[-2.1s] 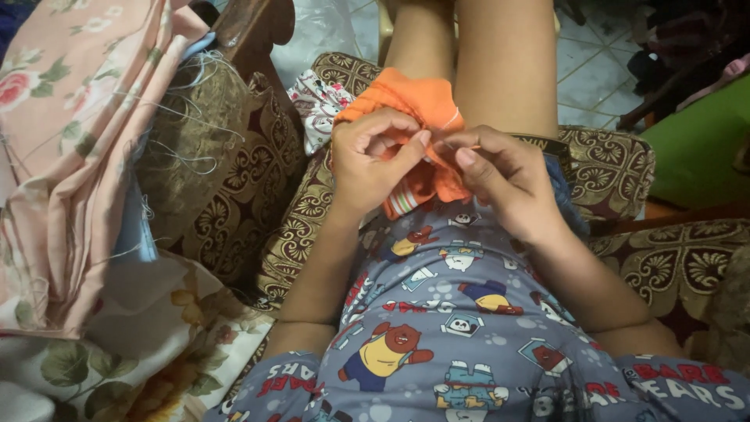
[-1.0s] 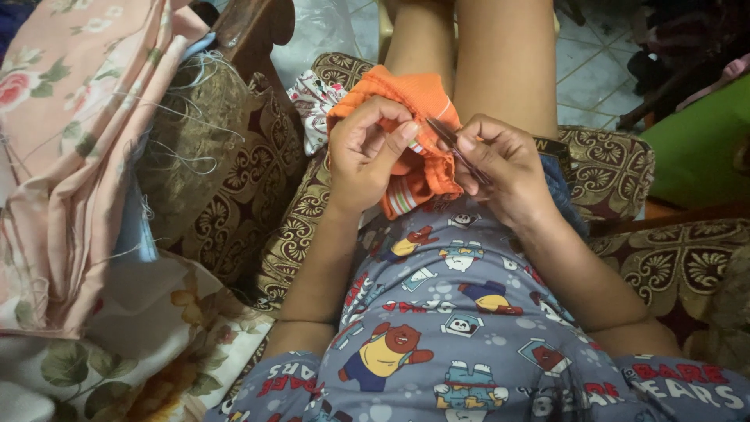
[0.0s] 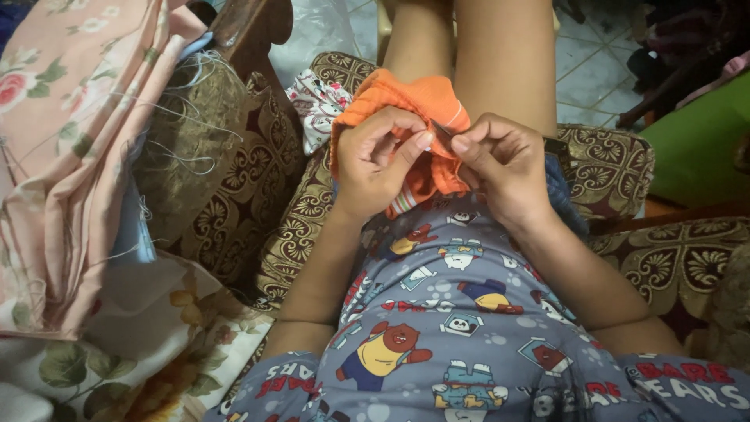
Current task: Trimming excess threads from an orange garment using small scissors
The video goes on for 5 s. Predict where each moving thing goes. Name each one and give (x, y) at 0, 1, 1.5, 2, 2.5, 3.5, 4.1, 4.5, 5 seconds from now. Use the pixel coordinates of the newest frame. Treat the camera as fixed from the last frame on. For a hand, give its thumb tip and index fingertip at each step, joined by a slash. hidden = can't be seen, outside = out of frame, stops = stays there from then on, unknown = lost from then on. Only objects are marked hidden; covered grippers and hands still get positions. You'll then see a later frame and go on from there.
small pink-handled thread snips: (446, 137) (445, 138) (501, 151) (489, 166) (474, 161) (460, 148) (461, 134) (450, 140) (450, 140)
left hand: (431, 134)/(429, 136) (421, 133)/(421, 133) (416, 134)/(416, 133) (455, 162)/(439, 163) (439, 154)/(430, 163) (426, 128)/(430, 139) (434, 131)/(431, 135) (420, 126)/(421, 132) (420, 129)/(421, 135)
right hand: (455, 137)/(461, 152) (455, 145)/(460, 159) (465, 153)/(468, 129) (449, 156)/(463, 159) (445, 148)/(456, 153) (472, 144)/(439, 134) (464, 139)/(438, 121) (461, 142)/(439, 133) (462, 139)/(454, 147)

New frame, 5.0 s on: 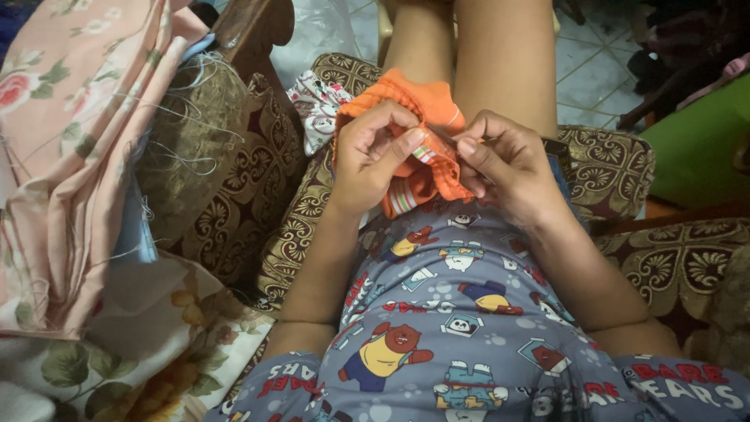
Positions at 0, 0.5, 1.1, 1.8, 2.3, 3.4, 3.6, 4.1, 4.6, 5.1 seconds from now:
small pink-handled thread snips: (451, 140) (446, 137) (450, 137) (447, 134) (480, 163) (506, 146) (463, 157) (447, 150) stops
left hand: (422, 129)/(422, 135) (424, 133)/(423, 139) (424, 134)/(423, 138) (427, 137)/(424, 141) (447, 164)/(436, 167) (439, 138)/(438, 143) (428, 134)/(425, 137) stops
right hand: (463, 139)/(456, 147) (456, 141)/(459, 148) (464, 139)/(466, 150) (460, 138)/(460, 146) (445, 158)/(457, 155) (479, 144)/(490, 123) (492, 153)/(478, 134) (462, 144)/(436, 136) stops

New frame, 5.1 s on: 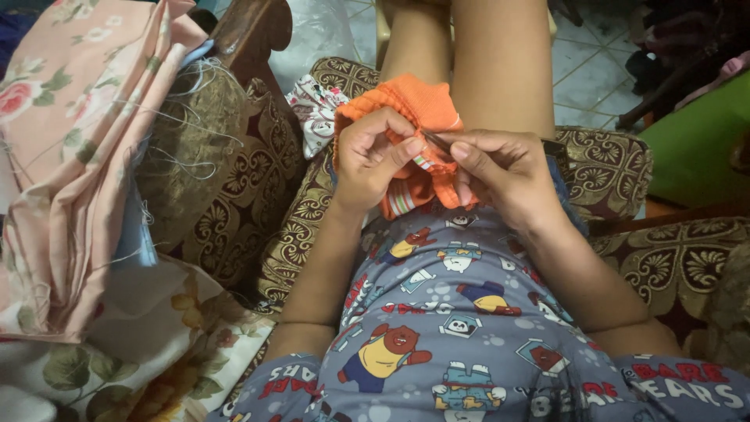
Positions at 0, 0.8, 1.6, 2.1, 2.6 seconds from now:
orange garment with striped trim: (417, 121) (419, 121) (418, 125) (416, 128) (416, 138)
small pink-handled thread snips: (445, 148) (445, 147) (444, 152) (466, 153) (499, 131)
left hand: (424, 137)/(417, 141) (429, 144)/(422, 147) (422, 150)/(414, 152) (418, 142)/(411, 144) (372, 164)/(360, 170)
right hand: (456, 148)/(435, 136) (454, 147)/(440, 137) (452, 152)/(433, 146) (459, 150)/(461, 123) (455, 137)/(471, 136)

